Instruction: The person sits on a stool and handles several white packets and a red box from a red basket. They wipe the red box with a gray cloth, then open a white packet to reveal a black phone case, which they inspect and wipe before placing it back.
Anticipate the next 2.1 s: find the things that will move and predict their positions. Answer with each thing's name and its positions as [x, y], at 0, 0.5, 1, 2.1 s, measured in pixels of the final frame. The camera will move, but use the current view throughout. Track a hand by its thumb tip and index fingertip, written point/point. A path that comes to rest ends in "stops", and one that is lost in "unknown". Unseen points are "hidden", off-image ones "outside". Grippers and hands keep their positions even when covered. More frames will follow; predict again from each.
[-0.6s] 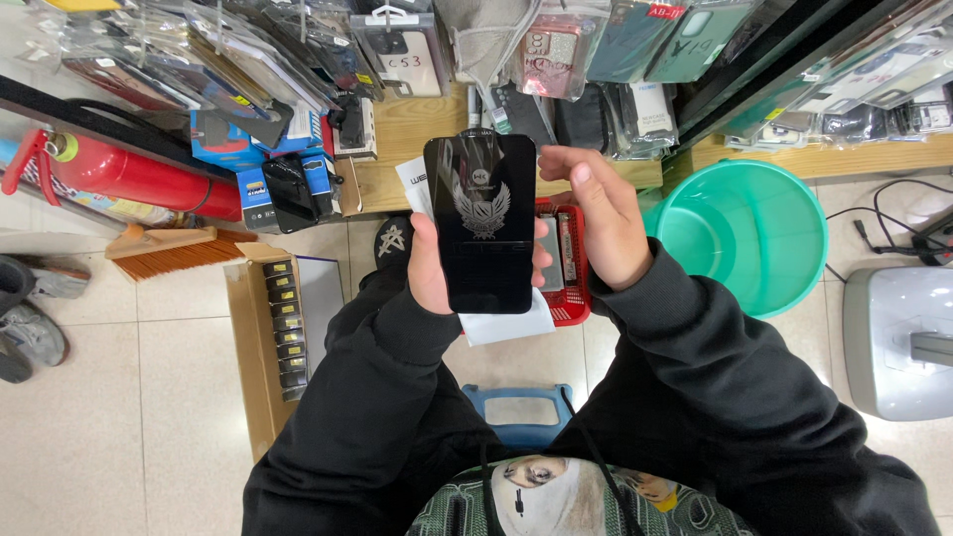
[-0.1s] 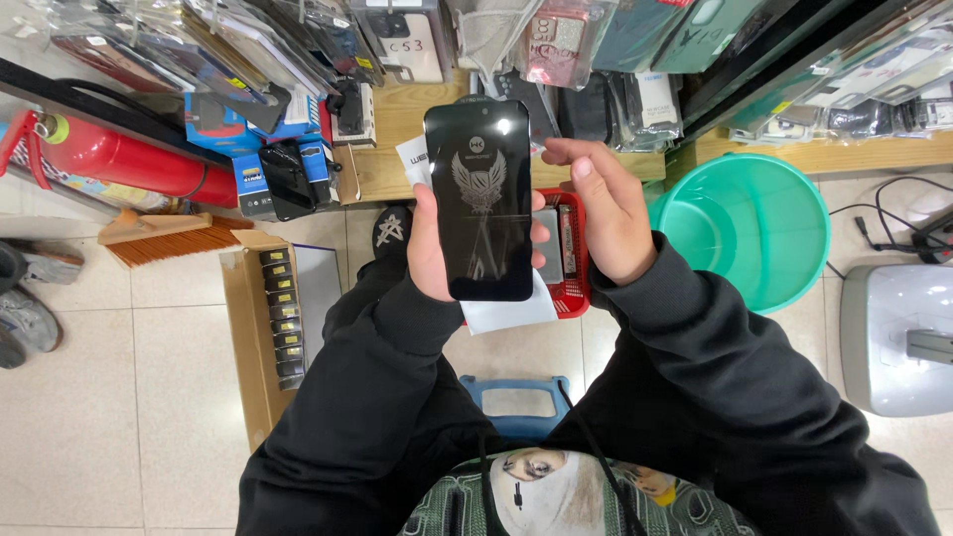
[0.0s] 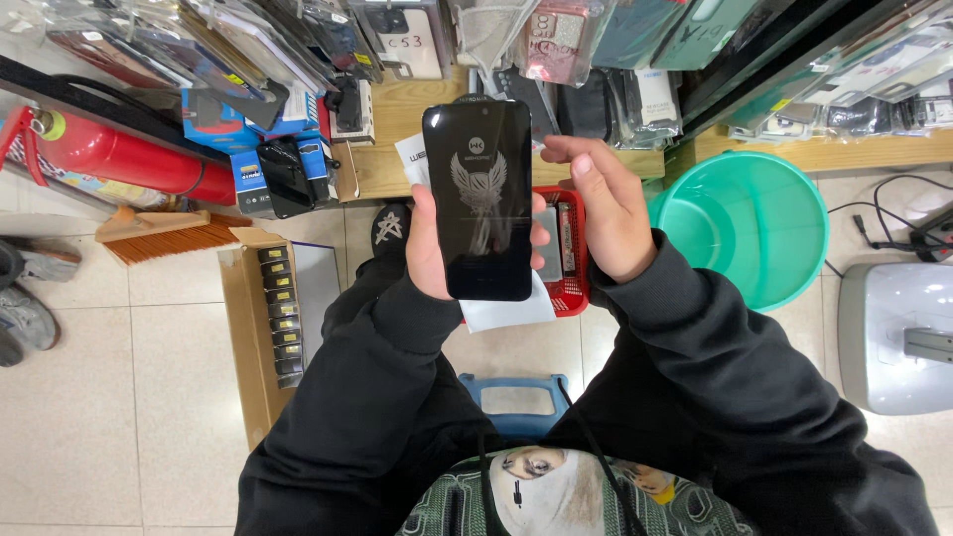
black screen protector with winged logo: [479, 201] [483, 211] [534, 190] [598, 205]
white paper packet: [474, 228] [473, 230] [497, 205] [518, 239]
left hand: [410, 184]/[538, 200] [399, 191]/[542, 210] [500, 216]/[541, 168] [524, 219]/[523, 201]
right hand: [584, 163]/[548, 144] [576, 172]/[543, 156] [583, 189]/[567, 119] [644, 157]/[605, 90]

